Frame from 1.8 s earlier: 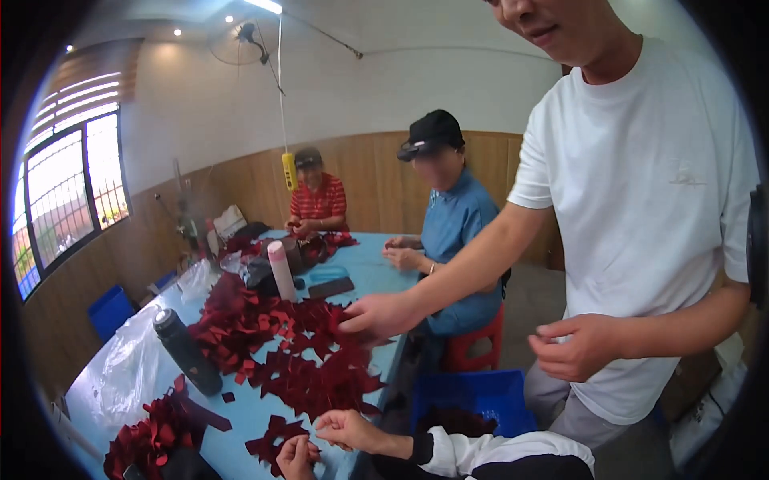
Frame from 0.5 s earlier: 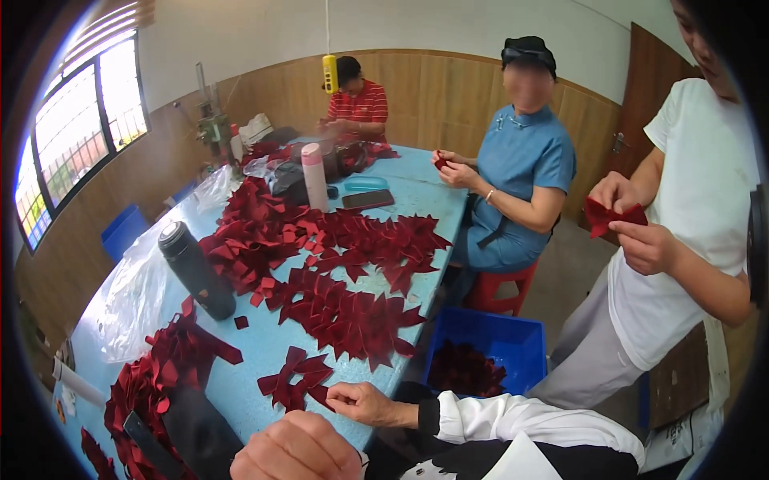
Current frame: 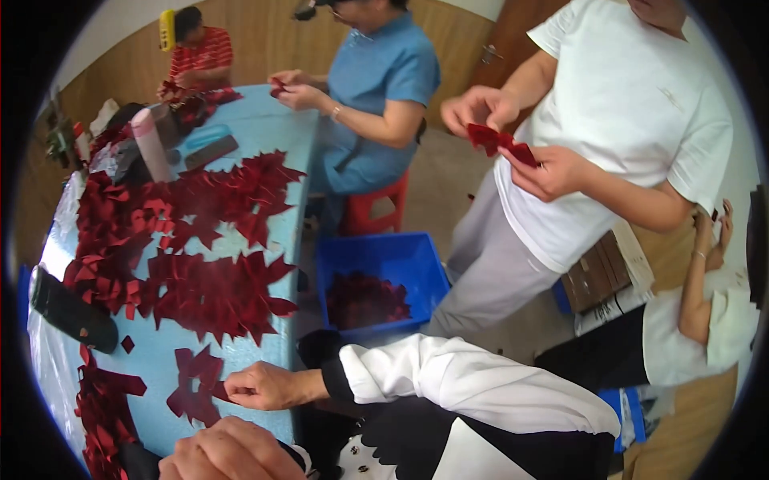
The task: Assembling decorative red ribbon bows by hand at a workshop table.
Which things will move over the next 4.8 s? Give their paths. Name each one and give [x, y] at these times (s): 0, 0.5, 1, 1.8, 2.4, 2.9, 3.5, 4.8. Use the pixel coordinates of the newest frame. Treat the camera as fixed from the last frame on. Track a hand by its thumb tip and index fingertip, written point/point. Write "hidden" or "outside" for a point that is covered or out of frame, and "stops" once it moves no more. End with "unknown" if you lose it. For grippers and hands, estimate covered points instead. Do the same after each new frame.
red ribbon bow: [197, 400] [199, 400] [199, 395] [200, 387] [203, 388] [205, 383] [214, 397] hidden
right hand: [237, 398]/[240, 394] [238, 402]/[240, 399] [233, 404]/[236, 397] [240, 405]/[242, 400] [235, 408]/[240, 405] [238, 411]/[238, 406] [257, 398]/[251, 394] [219, 368]/[218, 370]

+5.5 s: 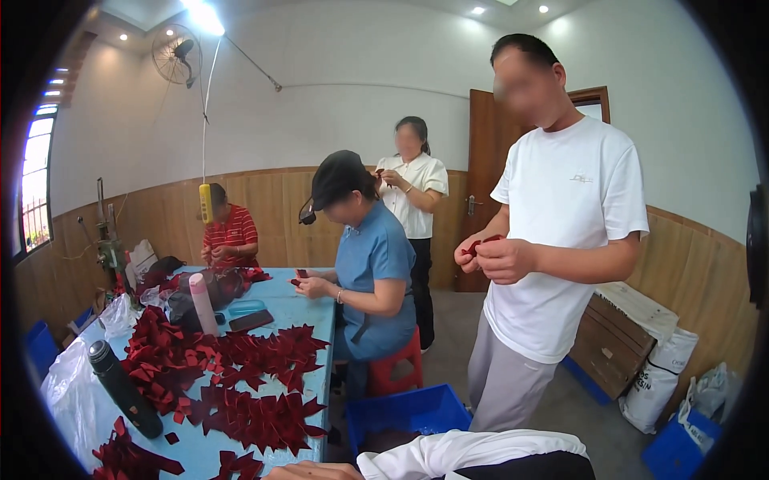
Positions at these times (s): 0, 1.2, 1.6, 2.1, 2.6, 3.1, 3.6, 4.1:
red ribbon bow: [243, 473] outside outside [238, 479] [238, 478] outside [239, 468] [250, 473]
left hand: outside outside outside outside outside [171, 437]/[242, 431] [158, 427]/[196, 439] [191, 413]/[239, 443]
right hand: outside outside outside outside/[269, 479] outside stops

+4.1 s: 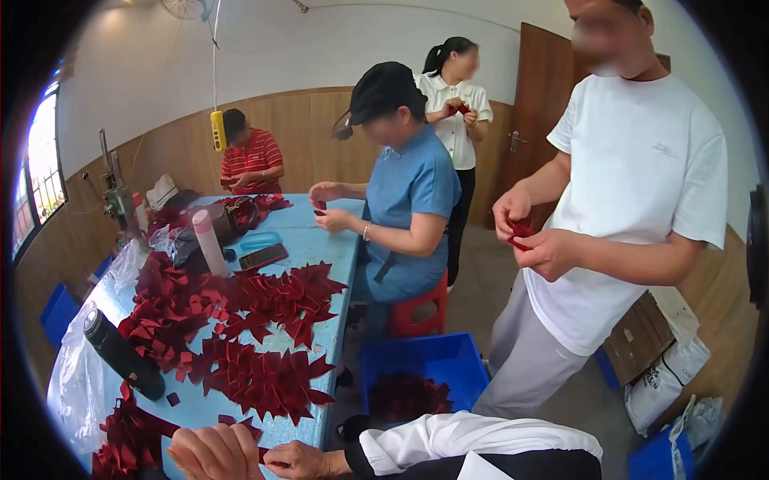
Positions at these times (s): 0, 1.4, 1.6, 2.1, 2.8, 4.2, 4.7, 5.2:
red ribbon bow: [250, 442] [238, 453] stops
left hand: [156, 444]/[213, 479] [166, 474]/[173, 469] [170, 463]/[187, 459] [150, 473]/outside outside outside outside outside

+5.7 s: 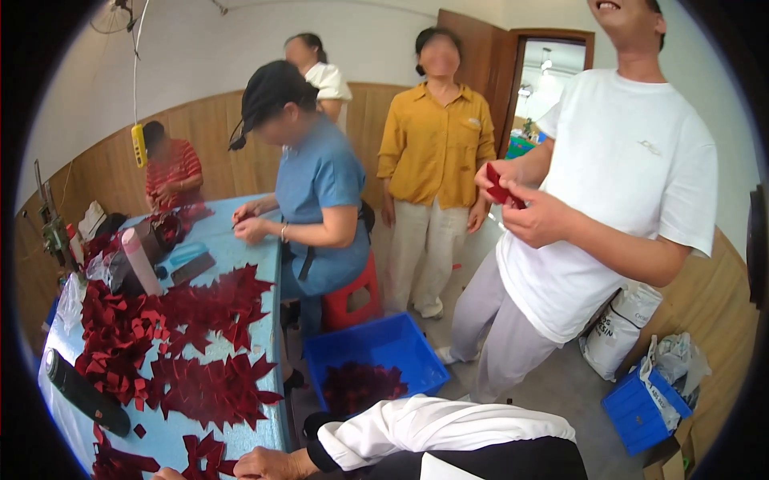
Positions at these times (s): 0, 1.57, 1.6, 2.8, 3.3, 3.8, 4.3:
right hand: [243, 479]/[251, 479] outside outside outside outside outside outside

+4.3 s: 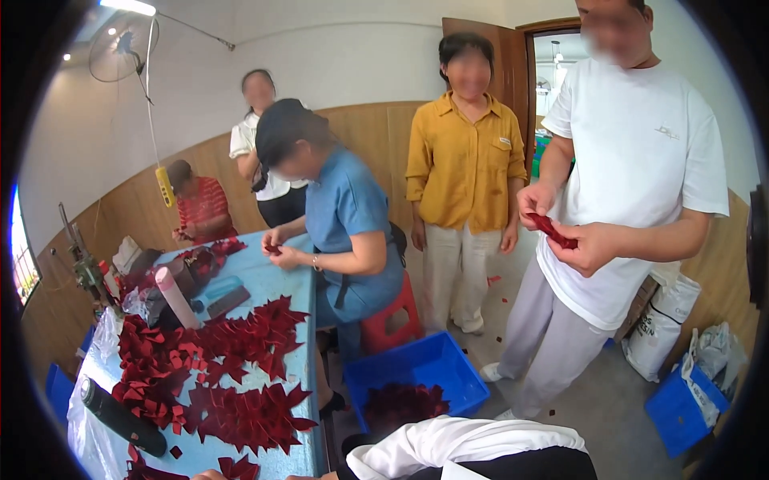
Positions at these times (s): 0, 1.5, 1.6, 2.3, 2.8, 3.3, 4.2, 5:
red ribbon bow: [242, 475] outside outside outside outside outside outside outside

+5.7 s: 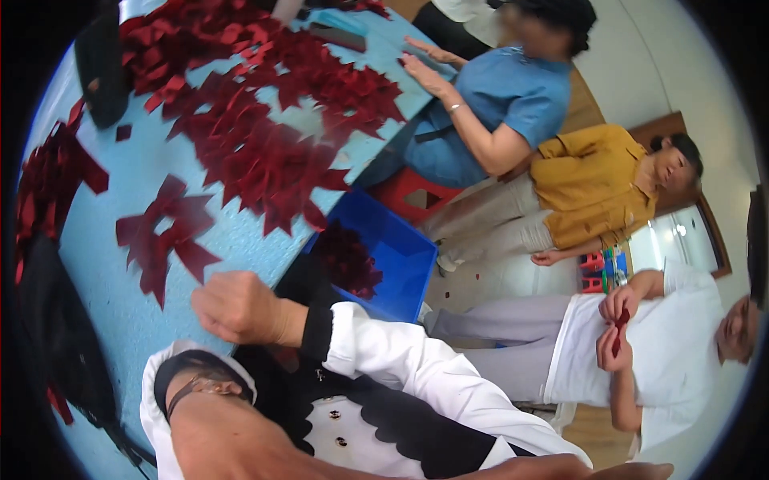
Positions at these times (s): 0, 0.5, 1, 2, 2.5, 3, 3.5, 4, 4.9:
red ribbon bow: [171, 244] [166, 240] [181, 230] [175, 232] [175, 232] [174, 233] [175, 234] [176, 233] hidden
right hand: [206, 310]/[210, 308] [190, 309]/[201, 304] [187, 317]/[201, 305] [187, 314]/[203, 302] stops

